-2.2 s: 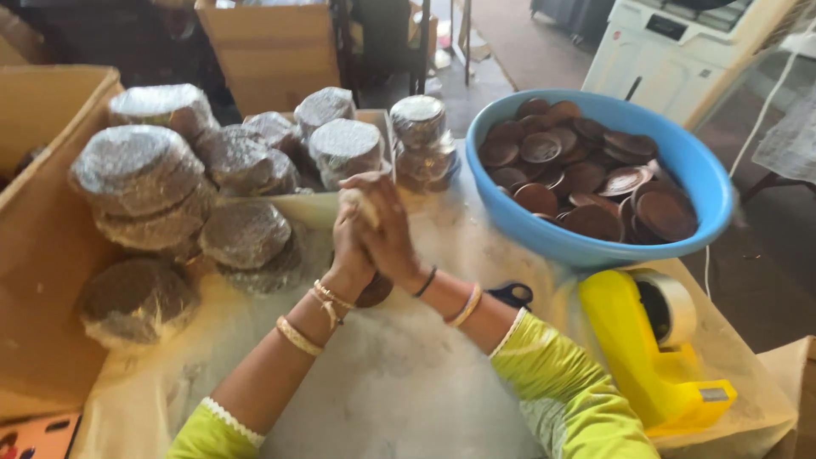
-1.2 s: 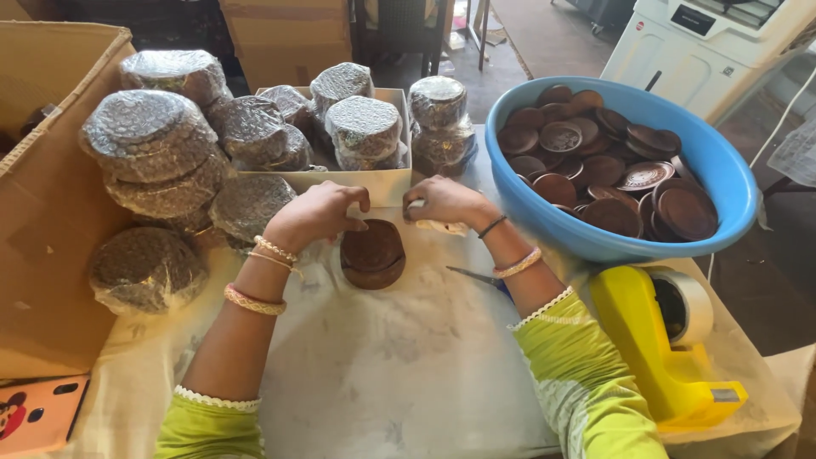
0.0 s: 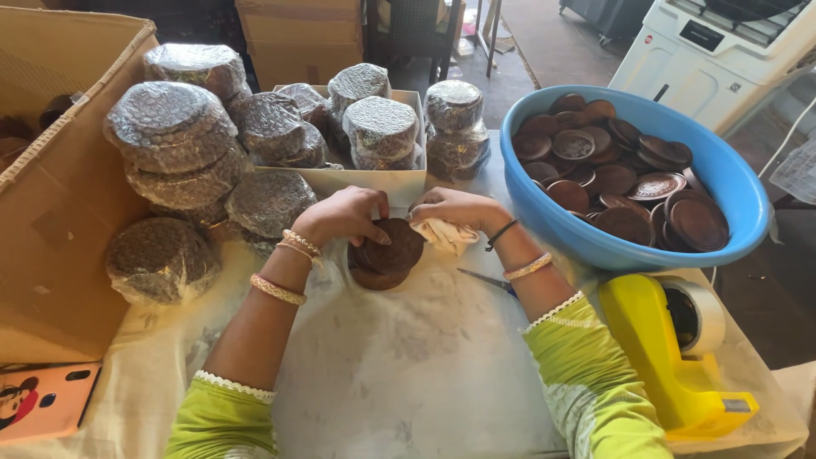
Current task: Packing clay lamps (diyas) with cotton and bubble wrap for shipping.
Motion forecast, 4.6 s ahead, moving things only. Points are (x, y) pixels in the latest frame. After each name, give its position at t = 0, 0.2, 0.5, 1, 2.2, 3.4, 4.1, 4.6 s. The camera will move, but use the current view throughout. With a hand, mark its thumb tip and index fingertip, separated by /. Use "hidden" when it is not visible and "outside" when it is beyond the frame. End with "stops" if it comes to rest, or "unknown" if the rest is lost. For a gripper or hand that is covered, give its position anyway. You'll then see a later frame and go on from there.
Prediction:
small cream wiping cloth: (445, 235) (444, 235) (440, 235) (456, 223) (435, 242) (384, 233) (489, 225) (481, 225)
round brown clay lid: (389, 246) (393, 248) (399, 253) (358, 226) hidden hidden hidden hidden
round brown clay lid: hidden hidden hidden (408, 225) (382, 246) (382, 251) (381, 237) (381, 237)
left hand: (386, 244)/(380, 219) (391, 248)/(389, 219) (395, 244)/(398, 219) (361, 206)/(361, 192) (359, 197)/(371, 193) (366, 184)/(369, 181) (373, 188)/(374, 184) (377, 184)/(375, 179)
right hand: (414, 219)/(414, 227) (418, 216)/(410, 223) (416, 210)/(406, 216) (428, 211)/(419, 196) (401, 241)/(399, 227) (366, 227)/(368, 215) (464, 217)/(457, 187) (459, 221)/(454, 202)

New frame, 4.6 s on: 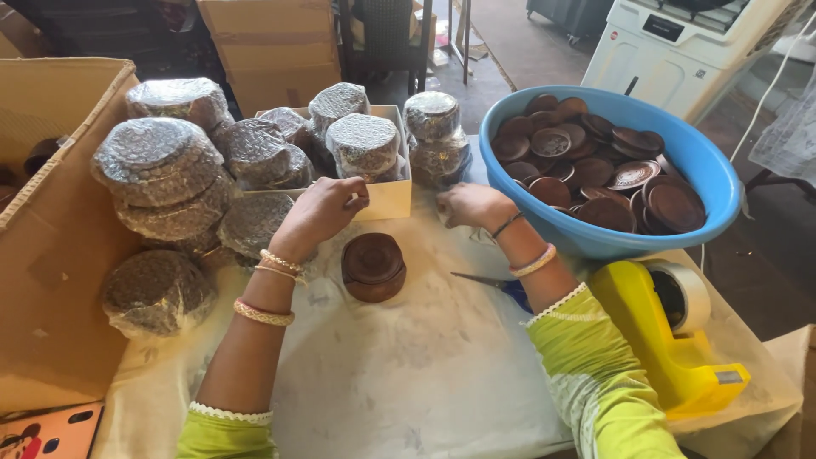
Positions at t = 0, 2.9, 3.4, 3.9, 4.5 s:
small cream wiping cloth: (472, 229) (486, 213) stops
right hand: (449, 228)/(443, 210) (373, 323)/(385, 312) (387, 345)/(395, 341) (585, 386)/(584, 377) outside

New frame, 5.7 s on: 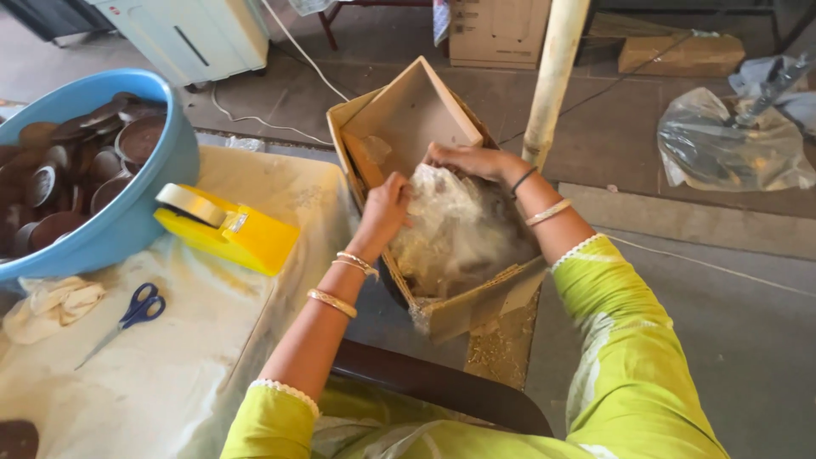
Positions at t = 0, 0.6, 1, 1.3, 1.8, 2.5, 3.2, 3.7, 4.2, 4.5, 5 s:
clear bubble wrap sheet: (442, 204) (393, 183) (357, 185) (323, 247) outside outside outside outside outside outside outside
left hand: (411, 190)/(410, 190) (341, 173)/(347, 175) (269, 193)/(278, 190) (226, 236)/(235, 230) outside outside outside outside outside outside outside
right hand: (438, 162)/(421, 170) (424, 186)/(422, 170) (414, 178)/(402, 151) (401, 204)/(385, 188) (112, 310)/(111, 292) outside outside outside outside outside outside

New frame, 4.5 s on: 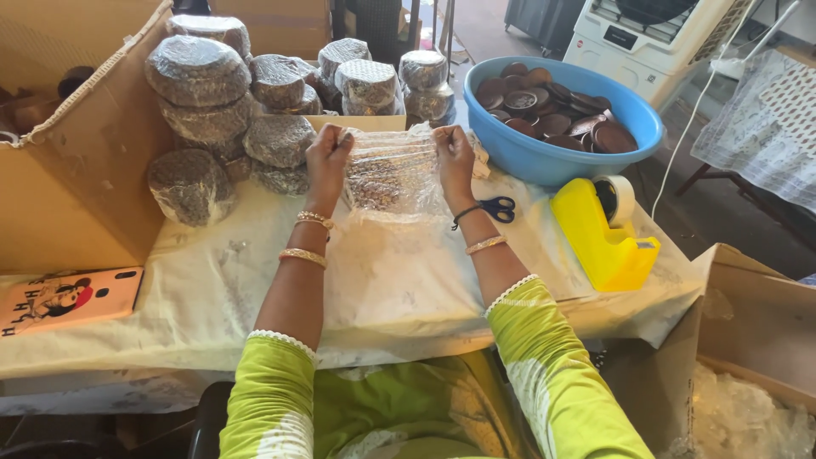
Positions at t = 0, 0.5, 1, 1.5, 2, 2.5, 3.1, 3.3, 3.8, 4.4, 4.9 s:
clear bubble wrap sheet: (394, 176) (398, 188) (402, 194) (402, 194) (410, 200) (404, 214) (398, 204) (412, 185) (409, 182) (407, 195) (413, 216)
left hand: (350, 136)/(348, 142) (358, 149)/(362, 136) (360, 152)/(359, 143) (358, 146)/(363, 141) (375, 158)/(375, 142) (379, 154)/(381, 152) (351, 133)/(346, 133) (341, 130)/(342, 133) (368, 153)/(361, 152) (366, 159)/(359, 138) (392, 174)/(388, 158)
right hand: (437, 129)/(436, 139) (421, 137)/(425, 133) (436, 127)/(421, 125) (426, 140)/(426, 135) (428, 130)/(422, 129) (396, 167)/(395, 162) (392, 157)/(395, 159) (427, 138)/(428, 142) (443, 131)/(447, 139) (449, 148)/(452, 142) (397, 161)/(391, 153)

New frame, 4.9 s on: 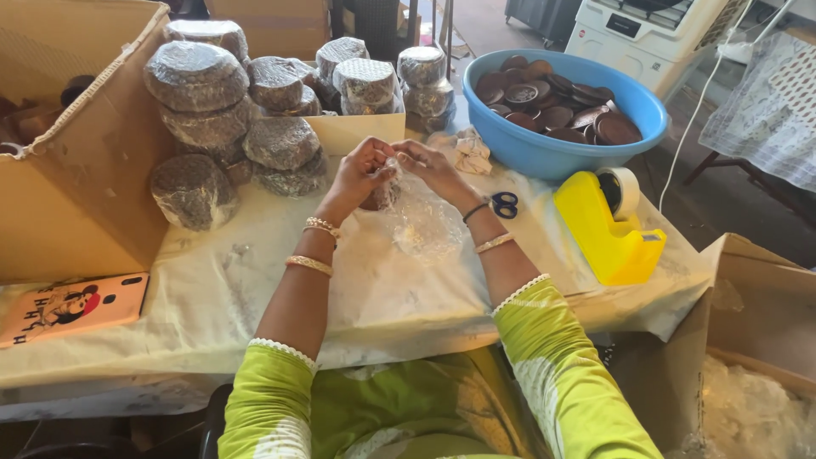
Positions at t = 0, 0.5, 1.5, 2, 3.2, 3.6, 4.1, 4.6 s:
clear bubble wrap sheet: (417, 213) (415, 206) (415, 161) (416, 168) (407, 204) (413, 213) (420, 194) (416, 199)
left hand: (395, 171)/(390, 155) (376, 159)/(376, 148) (380, 158)/(379, 159) (380, 176)/(375, 162) (399, 157)/(398, 150) (404, 189)/(396, 158) (404, 183)/(381, 158) (412, 165)/(392, 140)
right hand: (400, 158)/(394, 151) (400, 165)/(402, 165) (452, 123)/(456, 133) (460, 123)/(461, 133) (424, 142)/(429, 146) (437, 176)/(440, 166) (463, 135)/(471, 140) (453, 121)/(449, 128)

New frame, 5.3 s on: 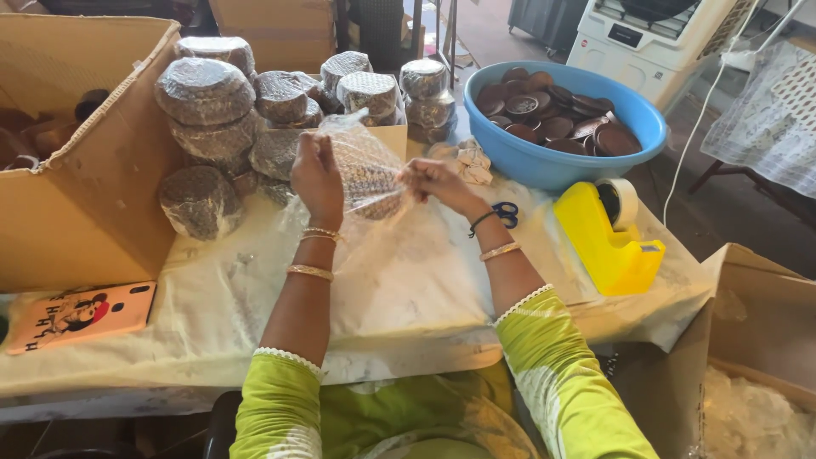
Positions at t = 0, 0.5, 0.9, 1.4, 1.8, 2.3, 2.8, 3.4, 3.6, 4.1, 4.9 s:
round brown clay lid: (374, 190) (374, 190) (374, 190) (374, 190) (374, 190) (374, 190) (374, 190) (374, 190) (374, 190) (375, 196) (394, 209)
brown clay lamp base stack: (374, 201) (374, 201) (374, 201) (374, 201) (374, 201) (374, 201) (374, 201) (374, 201) (374, 201) (375, 210) (394, 222)
clear bubble wrap sheet: (357, 179) (370, 199) (374, 205) (372, 206) (372, 202) (375, 206) (379, 206) (377, 220) (373, 220) (370, 223) (375, 216)
left hand: (330, 137)/(324, 146) (315, 145)/(310, 148) (329, 156)/(321, 151) (325, 153)/(317, 149) (326, 153)/(319, 148) (324, 149)/(321, 144) (334, 151)/(330, 143) (344, 163)/(344, 157) (341, 170)/(343, 159) (342, 179)/(345, 163) (333, 150)/(330, 152)
right hand: (407, 184)/(397, 177) (422, 146)/(419, 150) (417, 149)/(415, 140) (421, 150)/(422, 153) (425, 146)/(426, 147) (424, 157)/(422, 147) (429, 161)/(428, 153) (409, 178)/(409, 175) (400, 181)/(398, 174) (394, 184)/(394, 177) (406, 159)/(404, 164)

